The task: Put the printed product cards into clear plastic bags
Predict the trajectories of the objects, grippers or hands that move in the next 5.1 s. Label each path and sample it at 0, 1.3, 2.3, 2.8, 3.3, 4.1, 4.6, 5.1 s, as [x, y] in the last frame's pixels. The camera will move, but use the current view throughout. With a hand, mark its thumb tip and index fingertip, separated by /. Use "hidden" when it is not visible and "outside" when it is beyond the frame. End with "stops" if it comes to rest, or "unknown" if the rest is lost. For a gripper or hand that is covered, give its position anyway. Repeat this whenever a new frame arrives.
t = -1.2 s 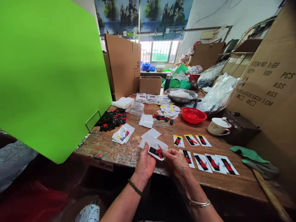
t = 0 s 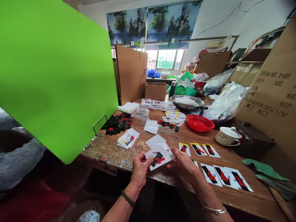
bagged white card with black and red item: [160, 157] [129, 137] stops
clear plastic bag with white back: [156, 141] [156, 144] [152, 153] [156, 154] [156, 156] [177, 149] stops
left hand: [157, 159]/[154, 157] [147, 149]/[150, 143] [156, 160]/[156, 164] [156, 159]/[156, 164] [161, 151]/[163, 151] [181, 141]/[183, 144] stops
right hand: [169, 149]/[166, 154] [158, 150]/[157, 154] [155, 161]/[158, 165] [164, 160]/[161, 160] [164, 156]/[164, 156] [189, 143]/[187, 142] [187, 142]/[187, 143] [182, 140]/[185, 140]

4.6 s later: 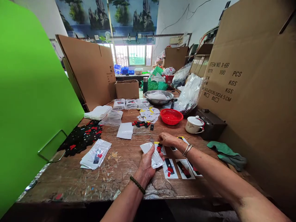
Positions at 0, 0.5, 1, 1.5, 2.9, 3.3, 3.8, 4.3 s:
clear plastic bag with white back: [152, 155] [152, 155] [144, 154] [125, 162] [124, 164] [130, 166] [132, 172] [130, 184]
yellow-topped product card: [160, 149] [159, 148] [160, 144] [145, 169] [131, 167] [135, 167] [134, 172] [131, 185]
left hand: [154, 146]/[157, 148] [155, 147]/[157, 149] [144, 145]/[147, 147] [126, 149]/[129, 151] [126, 153]/[129, 154] [129, 157]/[130, 158] [124, 169]/[124, 167] [126, 176]/[127, 173]
right hand: [162, 144]/[162, 145] [157, 143]/[160, 142] [158, 147]/[159, 144] [143, 166]/[149, 164] [133, 170]/[141, 167] [136, 166]/[138, 163] [140, 169]/[143, 169] [133, 178]/[137, 175]

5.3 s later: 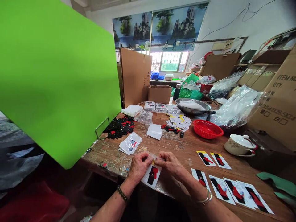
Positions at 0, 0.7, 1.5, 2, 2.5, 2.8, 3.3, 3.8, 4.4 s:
clear plastic bag with white back: [152, 173] [135, 145] [135, 143] stops
yellow-topped product card: [153, 174] [135, 147] stops
clear plastic bag with white back: [155, 131] [154, 130] [163, 142] [170, 141] [173, 152] [178, 151] [178, 155] [175, 165] [195, 172]
left hand: [153, 158]/[152, 162] [132, 136]/[134, 134] [165, 149]/[161, 147] [171, 148]/[168, 146] [168, 158]/[169, 161] [166, 160]/[166, 163] [176, 162]/[177, 160] [179, 162]/[178, 163] [198, 165]/[197, 168]
right hand: [153, 162]/[161, 165] [158, 134]/[156, 135] [165, 150]/[165, 153] [172, 147]/[173, 150] unknown

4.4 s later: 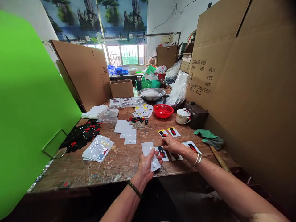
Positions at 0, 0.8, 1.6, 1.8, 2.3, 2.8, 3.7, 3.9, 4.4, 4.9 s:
clear plastic bag with white back: [151, 155] [152, 156] [126, 152] [123, 152] [121, 152] [121, 153] [123, 153] [124, 152] [127, 153] [130, 153]
white product card with black and red item: [161, 153] [161, 152] [145, 158] [142, 160] [139, 159] [138, 158] [132, 157] [131, 155] [132, 156] [134, 156]
left hand: [155, 148]/[155, 151] [157, 149]/[159, 153] [126, 144]/[127, 144] [124, 145]/[126, 145] [124, 145]/[125, 145] [125, 145]/[126, 145] [125, 145]/[127, 144] [127, 147]/[130, 144] [128, 148]/[133, 146] [131, 150]/[134, 149]
right hand: [166, 147]/[163, 147] [162, 151]/[158, 146] [145, 156]/[147, 153] [142, 157]/[145, 154] [140, 158]/[144, 156] [138, 158]/[142, 156] [131, 159]/[138, 159] [133, 158]/[138, 157] [135, 156]/[139, 157] [139, 152]/[144, 156]

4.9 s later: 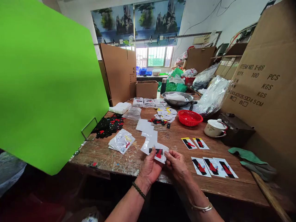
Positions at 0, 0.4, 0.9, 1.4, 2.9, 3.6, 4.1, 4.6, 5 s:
clear plastic bag with white back: [154, 150] [160, 155] [163, 157] [164, 162] [123, 141] stops
white product card with black and red item: [158, 153] [162, 157] [163, 158] [162, 165] hidden [125, 144] stops
clear plastic bag with white back: [152, 135] [152, 135] [152, 135] [152, 135] [151, 138] [151, 140] [151, 139] [151, 147] [153, 149]
left hand: [155, 147]/[158, 146] [159, 151]/[160, 149] [158, 155]/[156, 153] [162, 158]/[160, 159] [138, 142]/[140, 140] [146, 151]/[146, 149] [148, 154]/[145, 150] [152, 154]/[149, 159] [149, 157]/[148, 160]
right hand: [164, 151]/[167, 156] [166, 156]/[169, 156] [167, 152]/[167, 154] [163, 157]/[168, 156] [153, 145]/[152, 146] [157, 145]/[154, 148] [156, 145]/[153, 148] [153, 155]/[152, 160] [152, 158]/[152, 161]

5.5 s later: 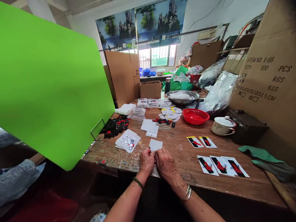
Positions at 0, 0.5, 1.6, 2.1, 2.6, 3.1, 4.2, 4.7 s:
clear plastic bag with white back: [156, 146] [160, 144] [159, 141] [160, 147] [166, 147] [182, 141] [187, 139] [165, 140]
yellow-topped product card: [195, 142] [195, 142] [195, 142] [195, 142] [195, 142] [195, 142] [191, 136] [191, 140]
left hand: [153, 153]/[153, 158] [154, 152]/[154, 157] [161, 153]/[162, 157] [161, 143]/[163, 142] [171, 141]/[171, 141] [185, 135]/[187, 136] [192, 136]/[193, 136] [167, 134]/[168, 134]
right hand: [159, 154]/[156, 157] [161, 152]/[159, 153] [164, 148]/[159, 144] [164, 149]/[165, 145] [171, 150]/[172, 146] [198, 134]/[195, 132] [193, 140]/[193, 136] [186, 139]/[186, 137]

